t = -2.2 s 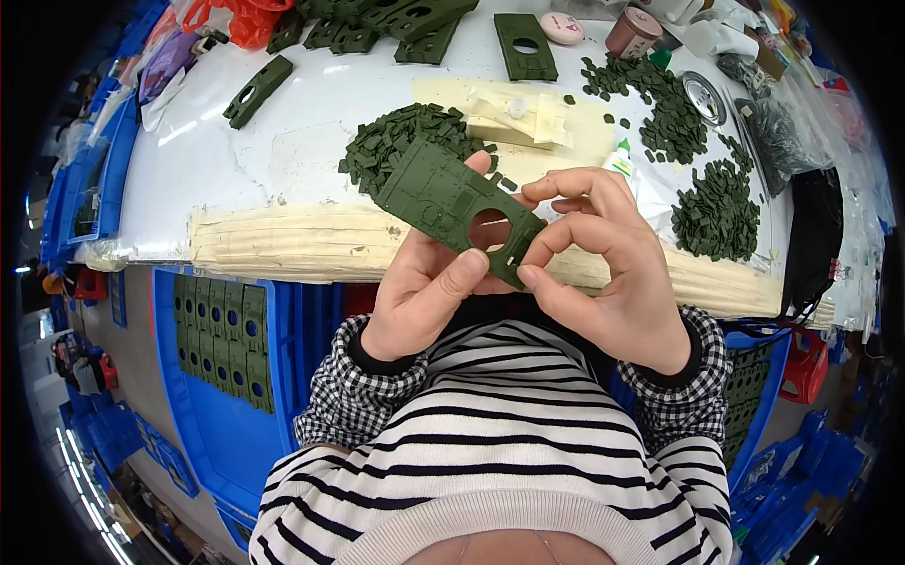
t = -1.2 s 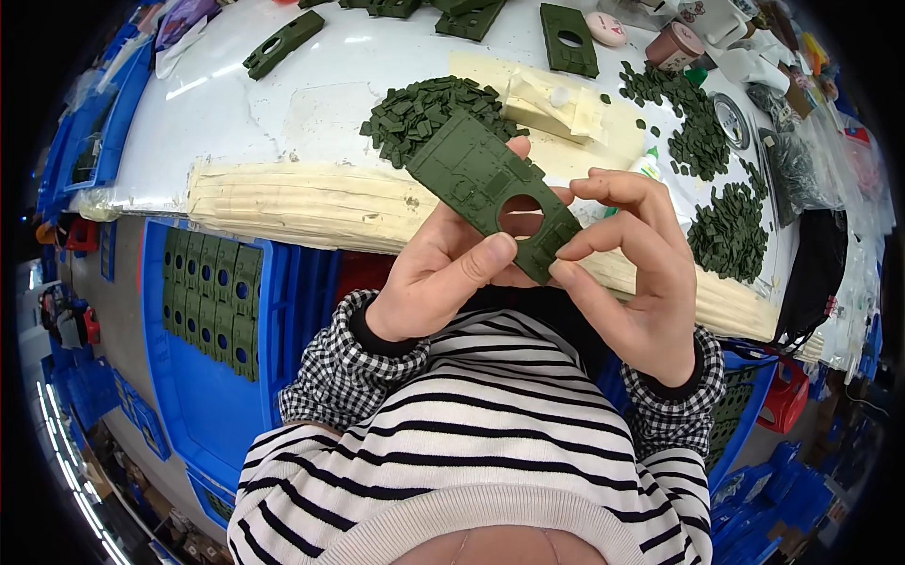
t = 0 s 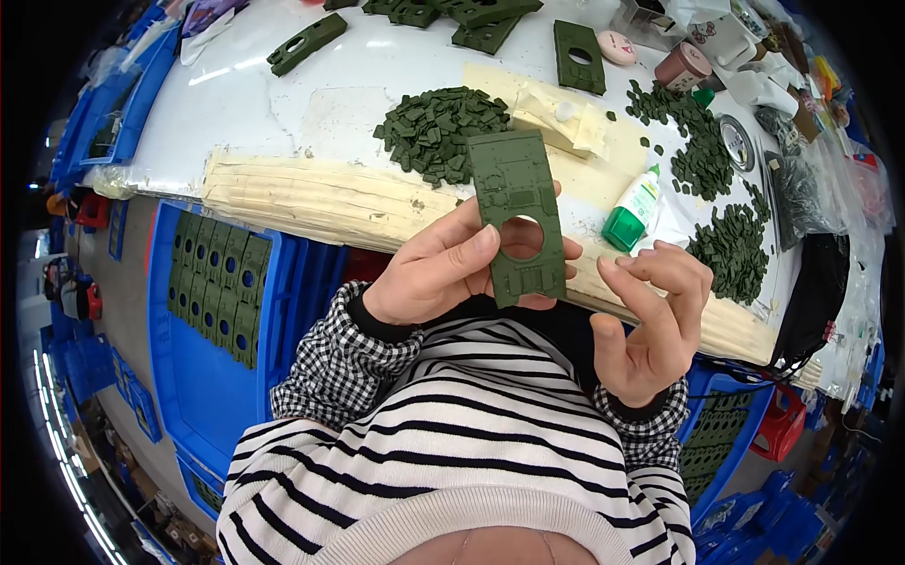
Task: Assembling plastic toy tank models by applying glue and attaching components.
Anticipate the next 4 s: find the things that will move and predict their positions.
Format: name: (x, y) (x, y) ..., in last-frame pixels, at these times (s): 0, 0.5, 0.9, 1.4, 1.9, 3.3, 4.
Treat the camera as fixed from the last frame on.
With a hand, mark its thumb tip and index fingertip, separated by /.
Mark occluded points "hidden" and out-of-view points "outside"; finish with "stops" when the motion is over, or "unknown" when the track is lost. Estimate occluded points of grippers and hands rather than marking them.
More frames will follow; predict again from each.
green plastic tank hull: (518, 218) (291, 119) (287, 110) (296, 95) (302, 117) stops
left hand: (489, 217)/(535, 178) (275, 119)/(289, 114) (272, 92)/(273, 101) (307, 119)/(268, 99) outside (369, 348)/(391, 351) (433, 295)/(436, 293)
right hand: (573, 315)/(599, 267) (615, 292)/(617, 281) (650, 301)/(650, 290) (685, 312)/(680, 299) (710, 323)/(708, 308) (674, 292)/(671, 280) (699, 318)/(696, 304)

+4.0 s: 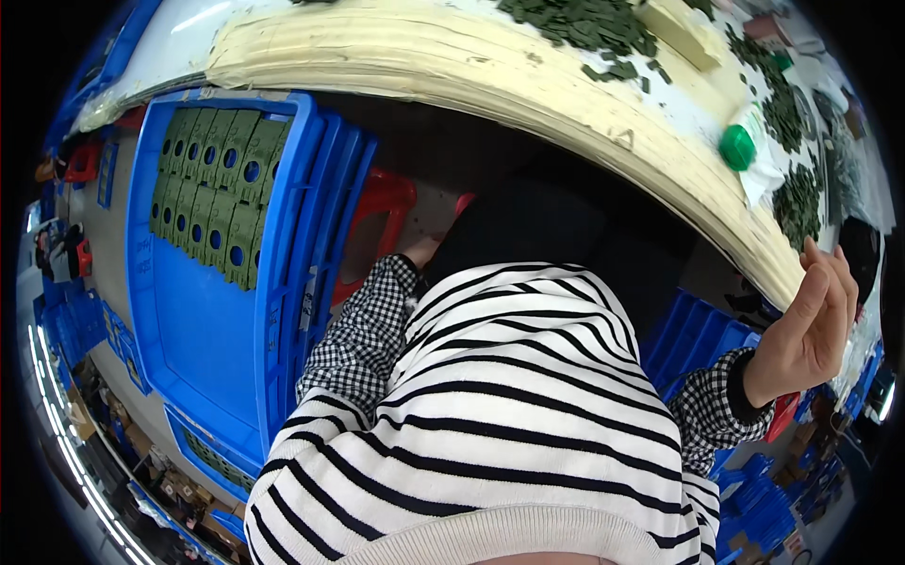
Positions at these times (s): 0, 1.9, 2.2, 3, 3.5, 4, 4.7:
left hand: (455, 234)/(457, 234) (453, 254)/(462, 225) (616, 202)/(632, 169) outside (309, 15)/outside outside unknown
right hand: (816, 262)/(807, 249) (876, 353)/(879, 331) (880, 344)/(883, 324) (883, 315)/(873, 289) (872, 248)/(861, 225) (865, 233)/(852, 211) (834, 196)/(835, 190)

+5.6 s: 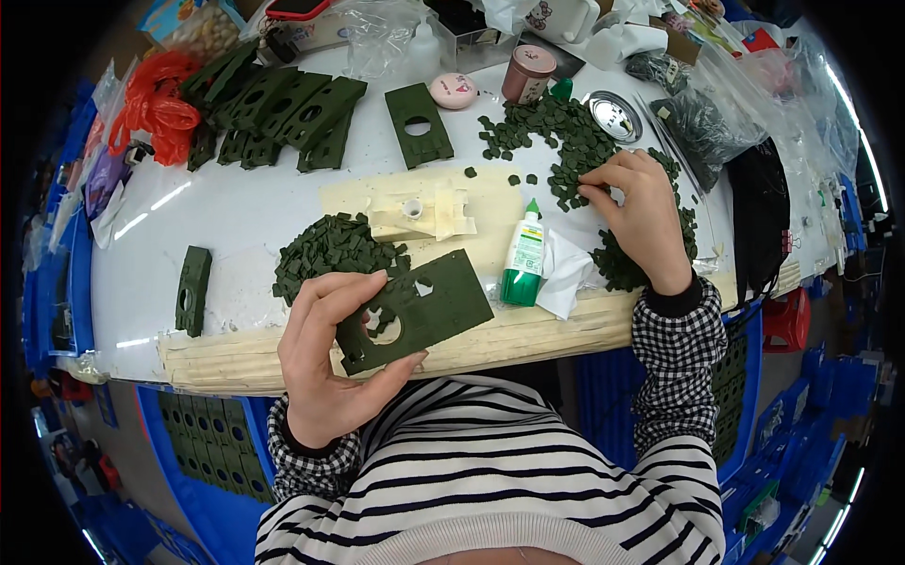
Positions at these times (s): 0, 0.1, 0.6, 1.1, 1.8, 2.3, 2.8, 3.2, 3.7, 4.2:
green plastic tank hull: (414, 311) (412, 310) (446, 318) (451, 311) (455, 308) (451, 311) (451, 312) (449, 314) (451, 318) (439, 324)
small green hatch cover: (581, 189) (581, 190) (527, 270) (513, 265) (489, 287) (475, 287) (474, 287) (472, 288) (470, 295) hidden
left hand: (411, 350)/(376, 279) (410, 347)/(372, 282) (444, 352)/(414, 291) (446, 341)/(418, 290) (452, 333)/(424, 289) (452, 335)/(423, 295) (451, 337)/(423, 299) (450, 339)/(421, 305) (449, 340)/(423, 309) (442, 352)/(409, 305)
right hand: (591, 189)/(593, 182) (593, 189)/(596, 180) (541, 279)/(533, 260) (520, 277)/(512, 254) (499, 297)/(503, 280) (490, 300)/(491, 289) (487, 299)/(490, 290) (484, 297)/(492, 290) (482, 300)/(494, 291) (483, 298)/(494, 281)

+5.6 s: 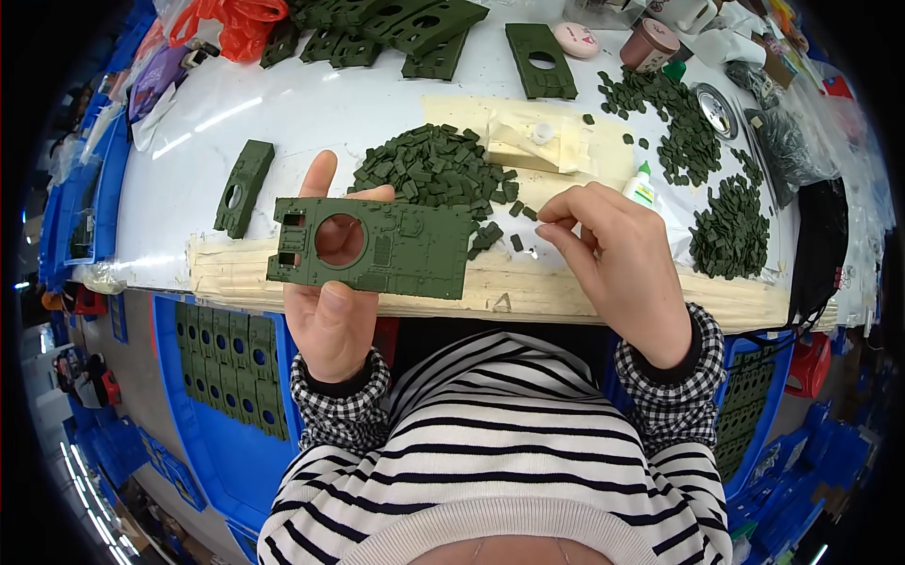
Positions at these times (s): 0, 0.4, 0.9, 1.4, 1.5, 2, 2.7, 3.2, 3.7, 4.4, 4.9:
green plastic tank hull: (373, 247) (388, 264) (520, 281) (531, 281) (529, 282) (529, 281) (536, 298) (521, 363) (500, 305) (482, 285) (478, 275)
small green rectangular plate: (516, 243) (518, 244) (554, 253) (529, 277) (524, 276) (522, 273) (527, 285) hidden hidden hidden hidden
left hand: (344, 283)/(320, 166) (364, 301)/(340, 170) (515, 312)/(490, 192) (537, 313)/(521, 200) (536, 315)/(524, 203) (537, 317)/(525, 204) (535, 329)/(534, 216) (499, 349)/(540, 258) (530, 318)/(518, 217) (510, 344)/(488, 208) (503, 334)/(489, 206)
right hand: (547, 232)/(554, 223) (529, 245)/(528, 234) (567, 260)/(560, 243) (550, 289)/(559, 278) (544, 289)/(556, 278) (541, 286)/(554, 274) (547, 292)/(569, 279) (570, 338)/(548, 253) (571, 355)/(593, 251) (695, 216)/(706, 218) (701, 213)/(710, 215)

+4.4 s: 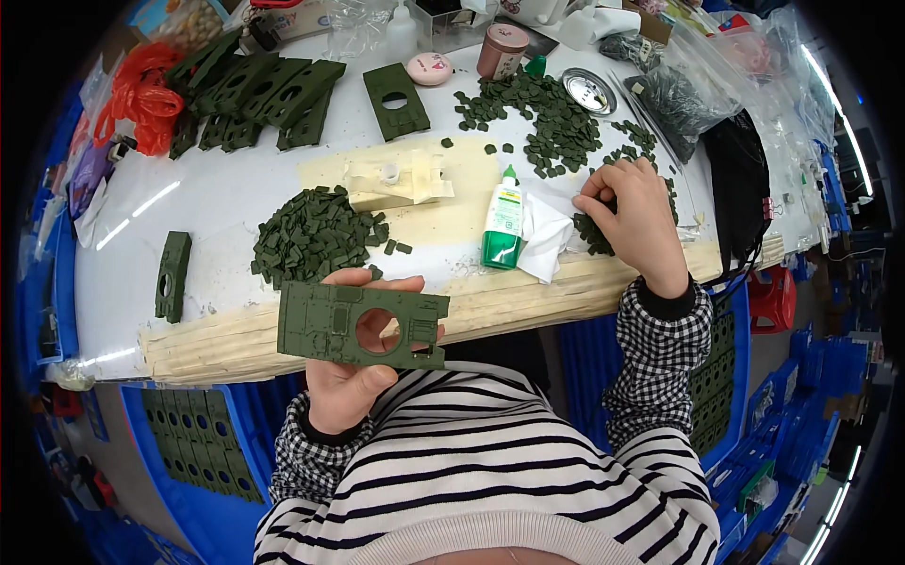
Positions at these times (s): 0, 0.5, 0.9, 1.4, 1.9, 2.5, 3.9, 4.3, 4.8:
green plastic tank hull: (362, 325) (356, 317) (357, 317) (360, 316) (362, 298) (357, 300) (363, 301) (348, 293) (349, 291)
small green rectangular plate: hidden hidden hidden (593, 173) (537, 244) (431, 336) (425, 333) (415, 317) hidden
left hand: (391, 371)/(360, 255) (386, 364)/(359, 252) (388, 365)/(361, 254) (389, 361)/(363, 250) (391, 337)/(360, 236) (391, 337)/(362, 238) (400, 340)/(371, 245) (382, 328)/(353, 235) (383, 330)/(352, 233)
right hand: (584, 200)/(596, 198) (590, 195)/(600, 194) (589, 195)/(600, 195) (598, 176)/(605, 182) (551, 246)/(545, 230) (455, 341)/(454, 332) (445, 335)/(454, 324) (442, 352)/(427, 320) (432, 346)/(419, 320)

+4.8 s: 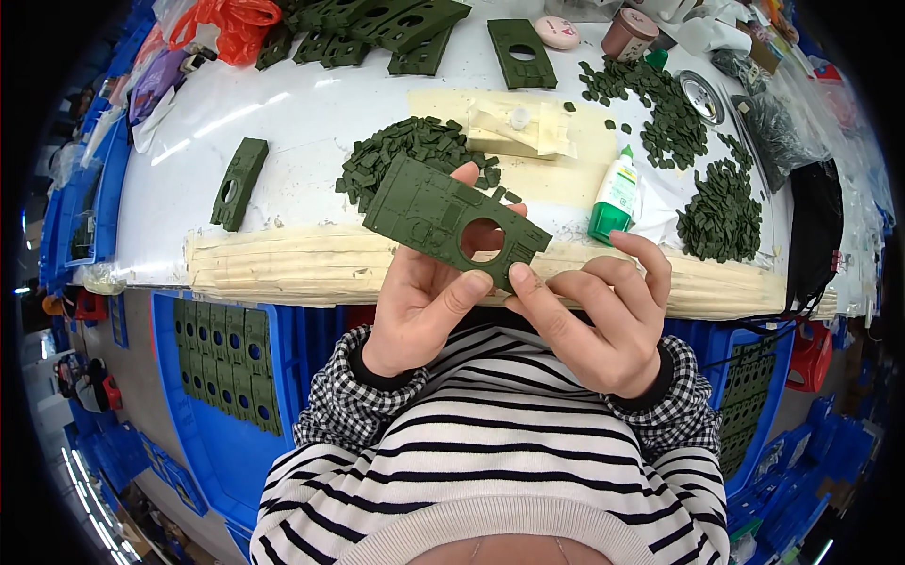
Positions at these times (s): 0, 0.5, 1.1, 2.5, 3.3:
green plastic tank hull: (457, 226) (473, 230) (528, 304) (263, 183) (253, 168)
left hand: (487, 275)/(464, 169) (464, 264)/(496, 182) (473, 300)/(541, 312) (268, 212)/(240, 203) (315, 174)/(293, 165)
right hand: (522, 306)/(523, 273) (555, 288)/(572, 263) (595, 262)/(581, 214) (582, 243)/(582, 228) (471, 30)/(453, 15)

